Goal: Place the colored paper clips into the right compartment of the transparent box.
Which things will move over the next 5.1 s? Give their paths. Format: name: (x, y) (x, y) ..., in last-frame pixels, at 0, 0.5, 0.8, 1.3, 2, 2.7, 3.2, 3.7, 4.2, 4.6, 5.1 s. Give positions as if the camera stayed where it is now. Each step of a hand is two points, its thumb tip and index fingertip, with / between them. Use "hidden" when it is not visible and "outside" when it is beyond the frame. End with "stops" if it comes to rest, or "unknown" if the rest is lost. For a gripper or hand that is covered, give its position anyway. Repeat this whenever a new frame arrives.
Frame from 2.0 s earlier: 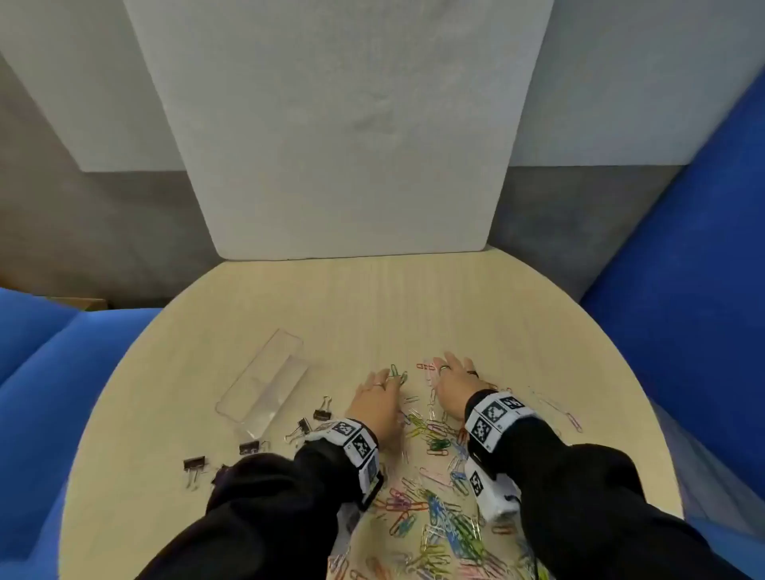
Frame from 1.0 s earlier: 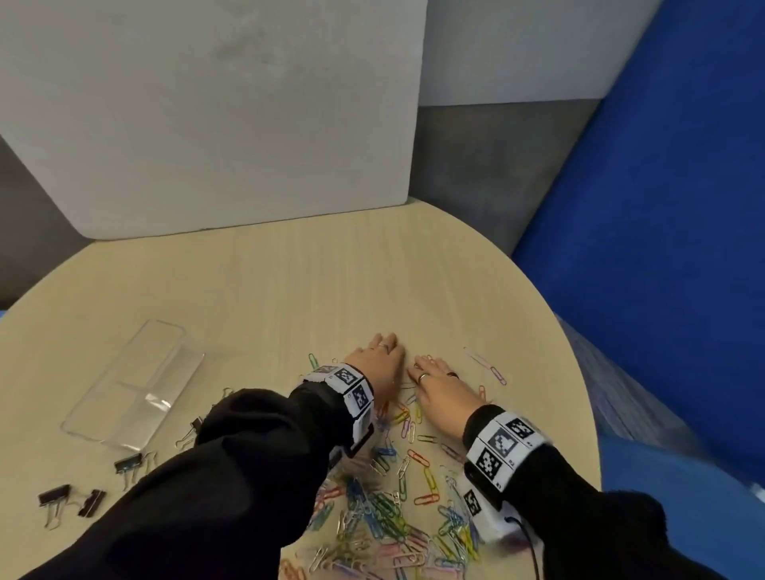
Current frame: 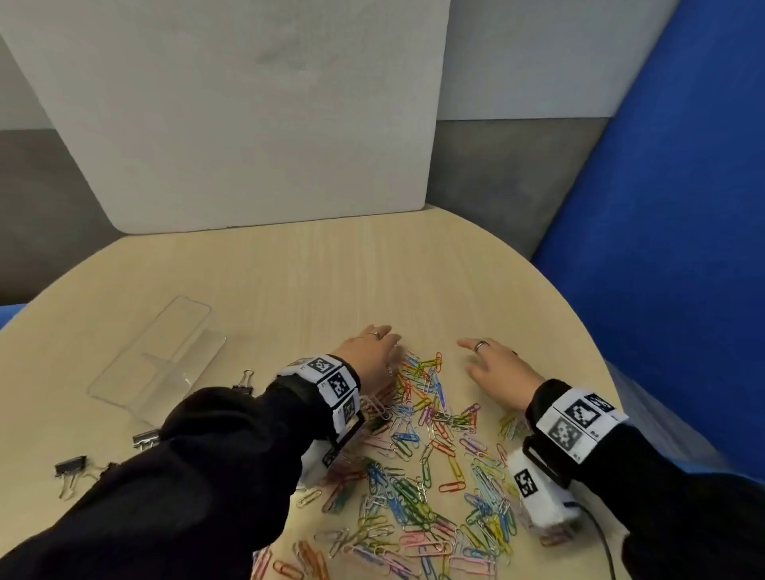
transparent plastic box: (159, 359) (159, 359) (159, 359) (159, 359) (159, 359) (159, 359) (159, 359) (177, 346) (181, 359) (162, 422) (123, 511)
pile of colored paper clips: (418, 472) (420, 496) (432, 518) (403, 484) (416, 468) (394, 483) (374, 495) (356, 516) (330, 547) (334, 553) (343, 535)
left hand: (392, 362)/(399, 332) (391, 416)/(409, 381) (414, 501)/(431, 447) outside/(483, 577) (422, 531)/(459, 484) (352, 403)/(346, 369) (299, 364)/(305, 325) (180, 369)/(152, 326) (197, 378)/(161, 312) (161, 448)/(140, 357) (112, 545)/(92, 438)
right hand: (467, 362)/(455, 341) (450, 396)/(434, 382) (521, 455)/(517, 452) (514, 495)/(532, 503) (508, 425)/(511, 405) (410, 371)/(412, 348) (370, 396)/(361, 379) (296, 423)/(288, 382) (266, 449)/(257, 416) (272, 489)/(255, 447) (254, 560)/(231, 515)

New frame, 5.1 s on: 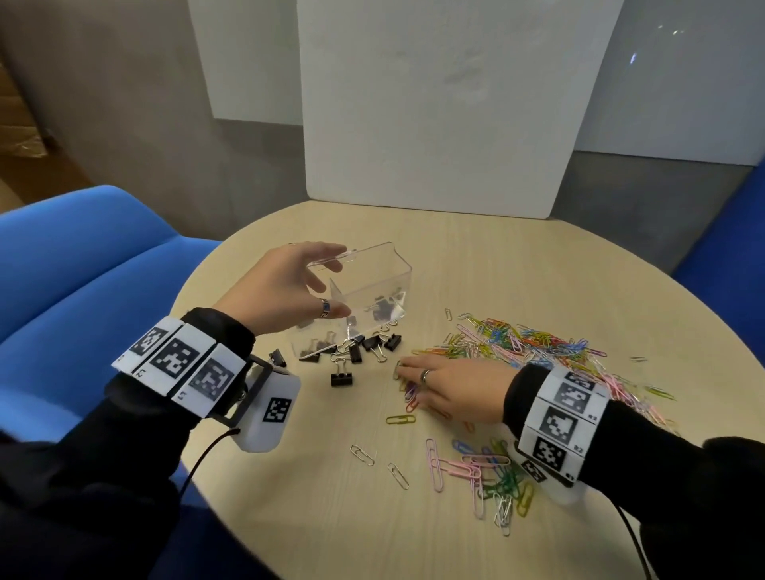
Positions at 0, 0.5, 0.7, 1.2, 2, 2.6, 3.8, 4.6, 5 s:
transparent plastic box: (353, 300) (347, 325) (347, 357) (343, 398) (352, 391) (365, 398) stops
pile of colored paper clips: (508, 365) (523, 380) (528, 382) (538, 395) (516, 426) (524, 414) (511, 449) stops
small bunch of colored paper clips: hidden hidden hidden hidden hidden (481, 406) (485, 331) (391, 410) (391, 410)
left hand: (351, 310)/(349, 243) (349, 333)/(350, 263) (347, 364)/(352, 290) (344, 406)/(352, 328) (351, 403)/(353, 326) (364, 414)/(370, 330) (365, 417)/(375, 331) (360, 420)/(368, 340) (361, 420)/(369, 337)
right hand: (415, 390)/(393, 364) (418, 482)/(377, 442) (428, 475)/(389, 433) (468, 521)/(416, 476) (446, 378)/(434, 363) (473, 450)/(448, 389) (468, 338)/(459, 335) (393, 355)/(393, 351) (439, 388)/(455, 398)

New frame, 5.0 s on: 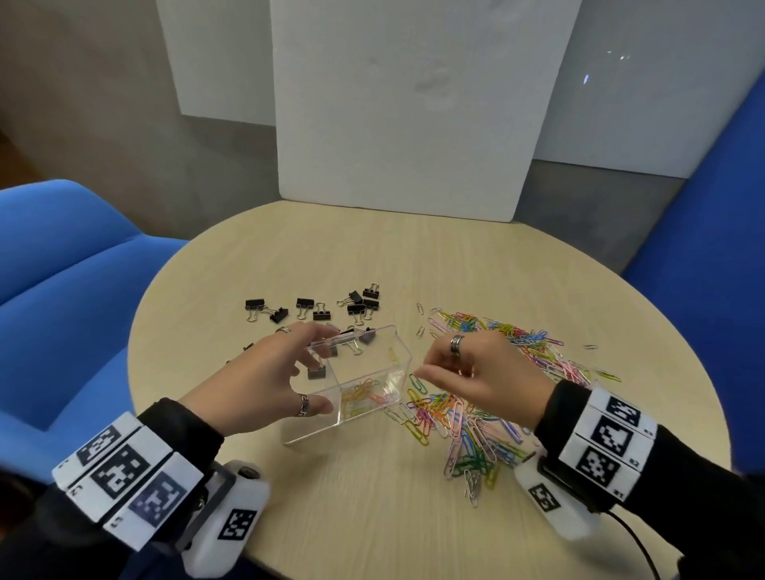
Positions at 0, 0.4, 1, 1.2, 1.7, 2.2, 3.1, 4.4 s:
pile of colored paper clips: (484, 401) (510, 373) (509, 371) (502, 371) (516, 370) (499, 368) stops
small bunch of colored paper clips: hidden hidden hidden hidden (466, 437) (457, 405) (367, 388) (367, 388)
right hand: (412, 370)/(427, 381) (449, 488)/(399, 414) (428, 422)/(405, 407) (448, 439)/(423, 393) (466, 476)/(432, 424) (448, 418)/(443, 406) (371, 357)/(349, 339) (427, 456)/(415, 434)

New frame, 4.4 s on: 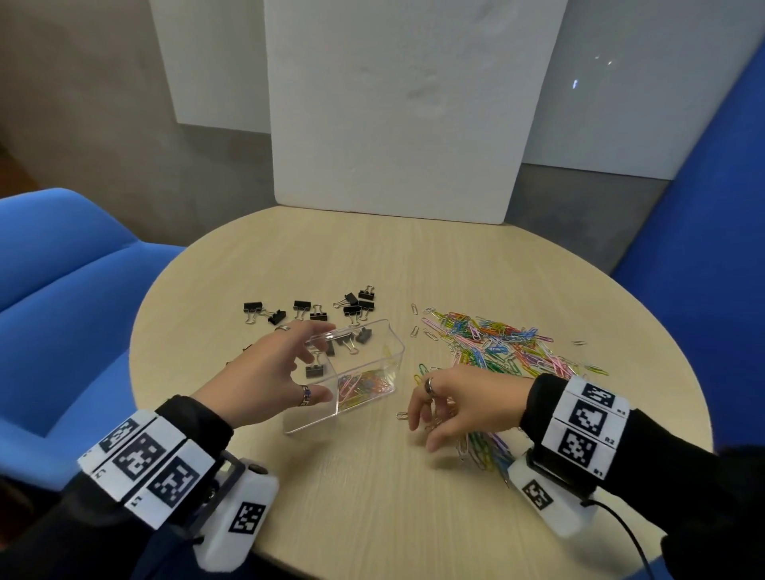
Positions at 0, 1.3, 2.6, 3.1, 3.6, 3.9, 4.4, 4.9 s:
transparent plastic box: (344, 374) (360, 372) (325, 346) (325, 346) (325, 346) (325, 346) (325, 346) (358, 371)
pile of colored paper clips: (493, 365) (465, 404) (488, 394) (511, 393) (551, 396) (546, 399) (511, 398) (459, 398)
left hand: (336, 389)/(341, 320) (359, 387)/(357, 320) (499, 339)/(488, 299) (489, 362)/(453, 343) (538, 378)/(506, 356) (523, 363)/(514, 343) (519, 325)/(531, 307) (376, 385)/(402, 319)
right hand: (422, 448)/(411, 428) (417, 325)/(416, 314) (491, 326)/(487, 315) (504, 343)/(489, 338) (576, 352)/(571, 350) (556, 346)/(548, 332) (509, 367)/(503, 337) (487, 381)/(479, 357)

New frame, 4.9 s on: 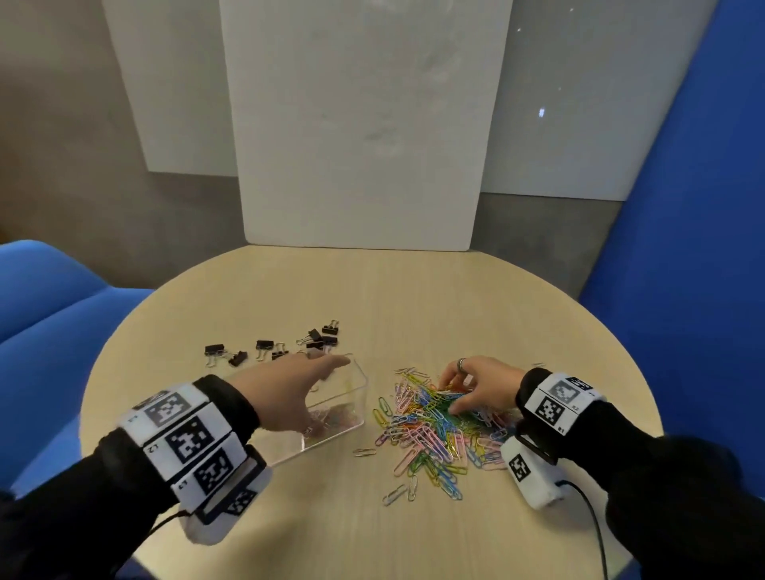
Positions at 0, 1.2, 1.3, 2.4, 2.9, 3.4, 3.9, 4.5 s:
transparent plastic box: (313, 410) (314, 420) (314, 421) (302, 390) (295, 400) (283, 396) (283, 395) (319, 400)
pile of colored paper clips: (436, 428) (436, 428) (436, 428) (436, 428) (436, 428) (433, 400) (427, 437) (428, 431)
small bunch of colored paper clips: (449, 397) (336, 371) (326, 390) hidden hidden hidden hidden hidden
left hand: (326, 425)/(354, 355) (313, 437)/(318, 368) (312, 438)/(318, 368) (297, 412)/(292, 345) (291, 422)/(291, 352) (278, 412)/(275, 345) (281, 411)/(277, 343) (323, 412)/(314, 346)
right hand: (445, 411)/(439, 387) (330, 379)/(319, 375) (326, 392)/(317, 390) (308, 531)/(282, 520) (370, 500)/(365, 498) (369, 491)/(367, 486) (374, 417)/(356, 409) (395, 370)/(394, 356)

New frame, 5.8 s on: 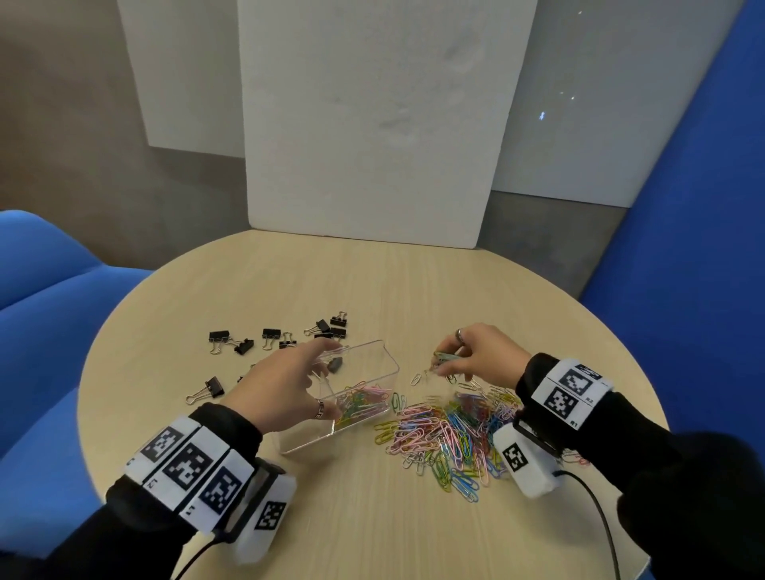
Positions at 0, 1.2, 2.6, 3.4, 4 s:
transparent plastic box: (342, 393) (340, 393) (349, 388) (352, 380) (352, 380)
pile of colored paper clips: (448, 433) (448, 433) (469, 431) (491, 443) (485, 443)
left hand: (346, 409)/(347, 338) (345, 408)/(343, 338) (347, 403)/(345, 336) (461, 425)/(450, 392) (434, 404)/(452, 403)
right hand: (431, 371)/(430, 363) (403, 363)/(392, 354) (532, 391)/(546, 397) (493, 413)/(507, 405) (487, 417)/(500, 410)

